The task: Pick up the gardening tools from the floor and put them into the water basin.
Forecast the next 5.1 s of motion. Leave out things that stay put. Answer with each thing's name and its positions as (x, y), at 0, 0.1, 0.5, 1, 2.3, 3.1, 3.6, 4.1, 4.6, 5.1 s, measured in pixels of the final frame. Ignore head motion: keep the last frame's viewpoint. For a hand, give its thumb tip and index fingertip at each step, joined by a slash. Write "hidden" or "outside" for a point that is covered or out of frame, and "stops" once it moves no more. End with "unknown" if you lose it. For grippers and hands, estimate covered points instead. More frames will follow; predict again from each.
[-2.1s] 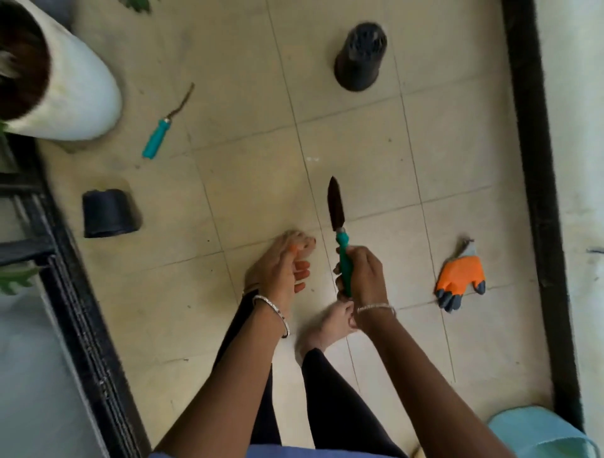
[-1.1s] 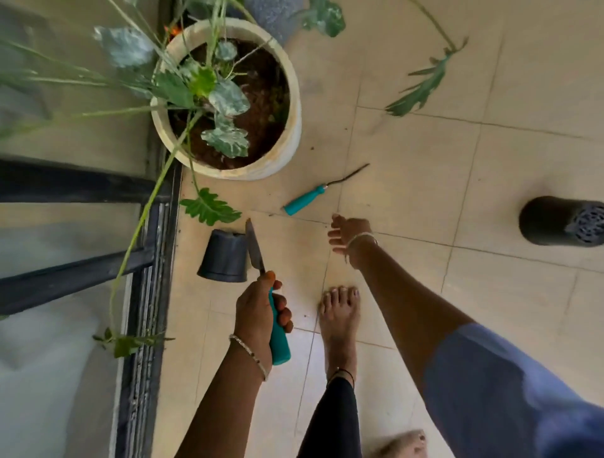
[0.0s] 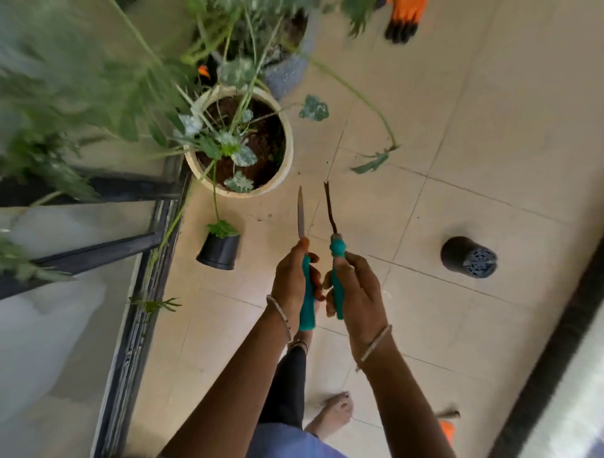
trowel with teal handle: (304, 255) (317, 255) (531, 257) hidden outside outside outside hidden hidden hidden
thin weeder with teal handle: (337, 246) (353, 246) (564, 239) hidden outside outside outside hidden hidden hidden
left hand: (307, 241)/(319, 262) (338, 237)/(343, 265) outside/(591, 266) unknown
right hand: (339, 261)/(329, 262) (355, 265)/(351, 269) outside unknown

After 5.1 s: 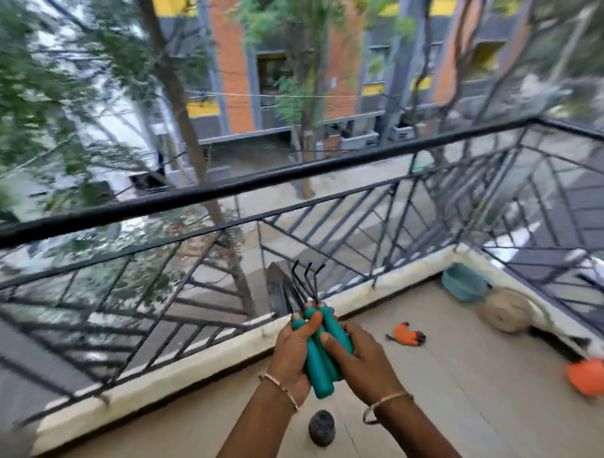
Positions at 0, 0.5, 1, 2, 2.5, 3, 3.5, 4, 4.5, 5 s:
trowel with teal handle: (299, 327) (467, 289) (542, 270) (519, 227) (485, 257) (467, 267) stops
thin weeder with teal handle: (311, 314) (480, 284) (556, 265) (527, 224) (492, 254) (474, 265) (472, 268) stops
three-pronged hand rake with teal handle: (326, 314) (492, 291) (566, 276) (542, 256) (492, 273) (473, 291) (468, 291) stops
left hand: (324, 319)/(327, 316) (490, 293)/(481, 293) (558, 277)/(553, 276) (522, 239)/(522, 241) (487, 265)/(487, 270) (469, 275)/(468, 278) (469, 278)/(465, 280) (469, 278)/(463, 280) (458, 277)/(456, 278) (460, 274)/(459, 275)
right hand: (321, 334)/(326, 335) (489, 309)/(490, 308) (577, 286)/(566, 292) (544, 250)/(546, 257) (494, 266)/(499, 271) (475, 285)/(479, 286) (471, 281)/(475, 286) (465, 279)/(460, 284) stops

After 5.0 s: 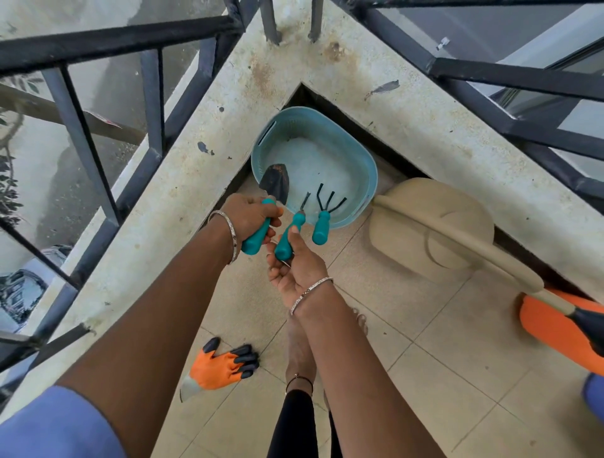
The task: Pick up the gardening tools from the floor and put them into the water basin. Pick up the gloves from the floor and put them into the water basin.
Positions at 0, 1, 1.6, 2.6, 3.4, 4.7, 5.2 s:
trowel with teal handle: (267, 206) (279, 205) (284, 201) (284, 203) stops
orange and grey gardening glove: (218, 369) (218, 369) (218, 369) (218, 369) (218, 369) (218, 369) (190, 435)
left hand: (279, 210)/(278, 210) (289, 201)/(281, 206) (290, 197)/(282, 205) (289, 196)/(275, 211) (223, 292)/(232, 303) outside outside
right hand: (289, 231)/(276, 241) (288, 217)/(281, 228) (292, 219)/(277, 228) (305, 225)/(287, 238) (292, 302)/(287, 313) (233, 394)/(242, 380) outside/(207, 449)

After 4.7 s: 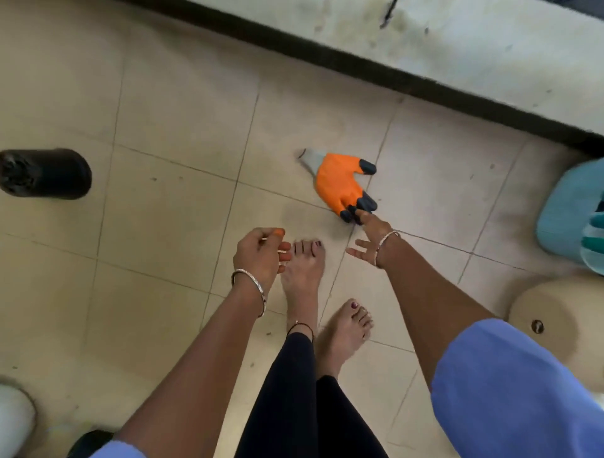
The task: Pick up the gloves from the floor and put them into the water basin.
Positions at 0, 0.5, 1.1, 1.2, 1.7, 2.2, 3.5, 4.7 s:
orange and grey gardening glove: (338, 181) (316, 186) hidden hidden hidden hidden hidden outside
left hand: (278, 232)/(283, 234) (234, 255)/(240, 248) unknown
right hand: (358, 214)/(357, 216) (326, 226)/(329, 213) unknown

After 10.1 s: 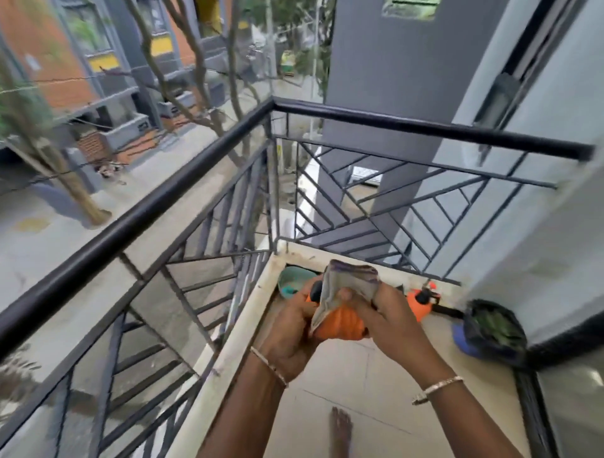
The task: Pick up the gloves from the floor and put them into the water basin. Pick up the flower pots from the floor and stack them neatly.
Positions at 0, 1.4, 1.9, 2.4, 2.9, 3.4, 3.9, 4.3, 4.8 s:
orange and grey gardening glove: (338, 310) (322, 224) (307, 265) (295, 281) (293, 282) (293, 282) (293, 282) (293, 282) hidden
orange and grey gardening glove: (342, 304) (323, 223) (307, 264) (296, 280) (293, 281) (293, 281) (293, 281) (293, 281) hidden
left hand: (337, 312)/(342, 285) (322, 233)/(317, 238) (289, 269)/(289, 268) (286, 281)/(288, 277) (285, 276)/(287, 273) (287, 281)/(289, 275) (289, 303)/(291, 290) outside/(279, 452) outside
right hand: (340, 288)/(332, 284) (331, 227)/(328, 228) (314, 274)/(314, 272) (302, 286)/(304, 289) (309, 281)/(307, 279) (310, 273)/(308, 271) (313, 268)/(310, 265) (280, 362)/(275, 371) outside

